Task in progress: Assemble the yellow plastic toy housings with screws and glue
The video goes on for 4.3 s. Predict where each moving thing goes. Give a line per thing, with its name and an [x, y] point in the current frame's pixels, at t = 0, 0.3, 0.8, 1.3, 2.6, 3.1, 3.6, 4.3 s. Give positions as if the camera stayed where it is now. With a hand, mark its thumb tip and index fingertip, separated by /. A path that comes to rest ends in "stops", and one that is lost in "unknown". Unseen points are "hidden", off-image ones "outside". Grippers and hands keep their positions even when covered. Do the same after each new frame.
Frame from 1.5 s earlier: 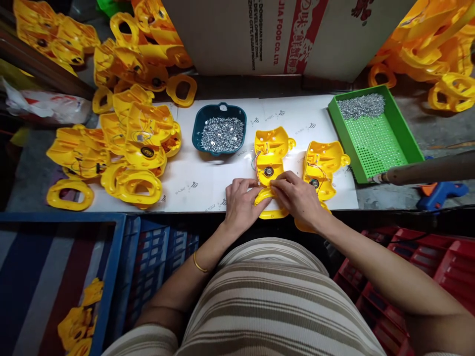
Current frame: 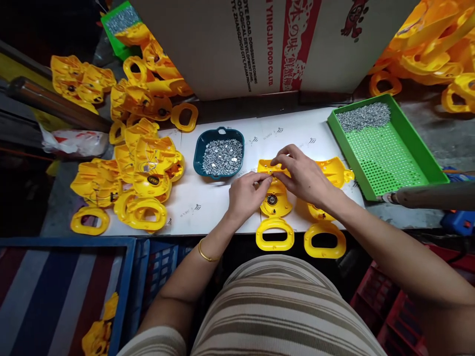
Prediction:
gray electric screwdriver: [434, 196] [434, 196] [434, 196] [434, 196] [434, 196] [434, 196] outside outside
left hand: [269, 179]/[271, 180] [269, 180]/[271, 180] [280, 182]/[277, 170] [279, 183]/[279, 178] [282, 191]/[284, 185] [281, 192]/[283, 187] [282, 188]/[282, 185] [282, 188]/[282, 185]
right hand: [278, 172]/[273, 168] [279, 176]/[280, 178] [285, 174]/[283, 178] [284, 177]/[283, 182] [294, 189]/[286, 188] unknown

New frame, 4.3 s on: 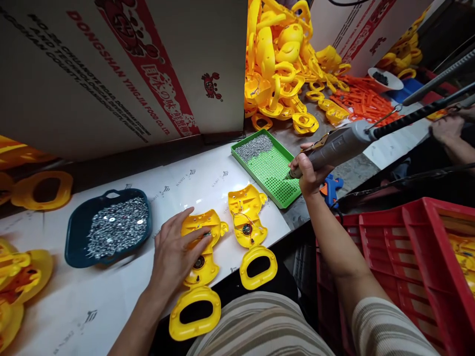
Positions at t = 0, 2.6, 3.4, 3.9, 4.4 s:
yellow plastic toy housing: [200, 261] [186, 273] [196, 262] stops
gray electric screwdriver: [338, 148] [262, 205] [337, 187] hidden hidden
left hand: [207, 235]/[209, 230] [201, 243]/[203, 238] [240, 219]/[244, 217] [252, 215]/[244, 213] [246, 217]/[247, 214]
right hand: [301, 154]/[302, 150] [228, 227]/[234, 191] [294, 207]/[295, 188] unknown

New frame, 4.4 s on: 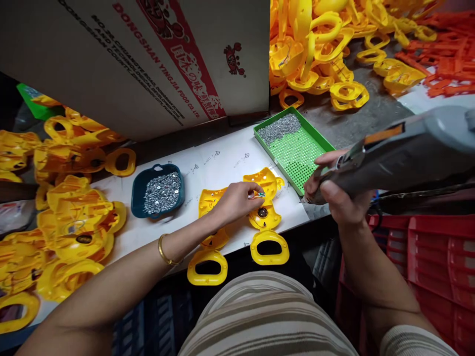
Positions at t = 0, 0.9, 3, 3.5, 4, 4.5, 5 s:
yellow plastic toy housing: [212, 232] [212, 232] [212, 232] [212, 232] [212, 232] [221, 219] [224, 216]
gray electric screwdriver: hidden [387, 117] hidden hidden hidden [318, 172] [346, 221]
left hand: [260, 198]/[263, 196] [265, 193]/[267, 190] [267, 192]/[264, 194] [268, 190]/[265, 190] [261, 193]/[262, 190] [238, 233]/[232, 194] [172, 196]/[168, 190]

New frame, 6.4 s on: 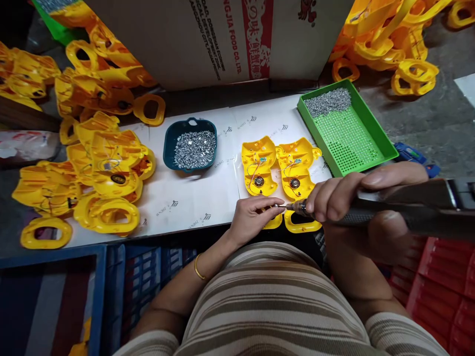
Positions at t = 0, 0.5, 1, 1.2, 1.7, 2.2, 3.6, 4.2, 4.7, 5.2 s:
gray electric screwdriver: [397, 209] [378, 204] [367, 203] [370, 199] [384, 203] [417, 175] [353, 176] [357, 184] [364, 195] [383, 197]
left hand: [284, 209]/[285, 205] [283, 209]/[288, 207] [284, 210]/[287, 204] [283, 211]/[287, 206] [288, 213]/[287, 199] [309, 239]/[316, 208] [295, 218]/[294, 203] [204, 153]/[207, 151] [238, 177]/[243, 169] [278, 207]/[281, 191]
right hand: [387, 219]/[379, 187] [359, 213]/[357, 191] [344, 209]/[343, 191] [356, 209]/[348, 188] [390, 212]/[371, 183] [361, 178]/[364, 162] [377, 156]/[360, 151] unknown

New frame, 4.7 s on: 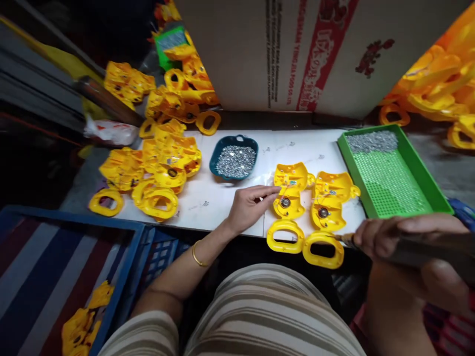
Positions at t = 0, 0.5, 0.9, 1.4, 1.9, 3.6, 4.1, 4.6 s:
gray electric screwdriver: [423, 251] [452, 259] [430, 247] [417, 242] [415, 239] hidden hidden [386, 246]
left hand: [274, 194]/[279, 189] [305, 234]/[310, 218] [308, 234]/[314, 215] [305, 234]/[313, 213] [308, 234]/[316, 213] [312, 242]/[314, 230] [244, 164]/[247, 164] [245, 165]/[250, 163]
right hand: [432, 266]/[411, 235] [443, 276]/[421, 240] [418, 261]/[395, 229] [403, 256]/[384, 223] [404, 253]/[387, 223] unknown

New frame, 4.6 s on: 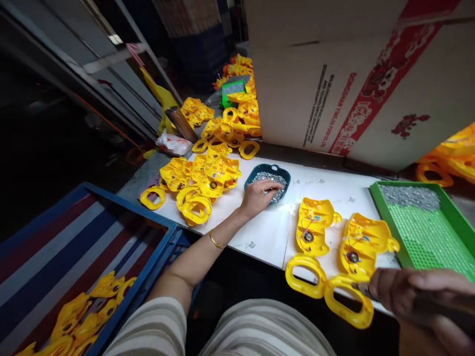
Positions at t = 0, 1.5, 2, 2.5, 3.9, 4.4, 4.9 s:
gray electric screwdriver: [438, 309] [464, 308] [448, 301] [445, 298] hidden [420, 271] [431, 278]
left hand: [279, 191]/[284, 190] [321, 266]/[325, 266] [319, 267]/[324, 267] [317, 268]/[321, 251] [321, 266]/[306, 221] [276, 190]/[280, 186] [279, 188]/[282, 186]
right hand: [448, 319]/[417, 284] [450, 316]/[439, 286] [413, 305]/[406, 276] [408, 301]/[395, 265] unknown

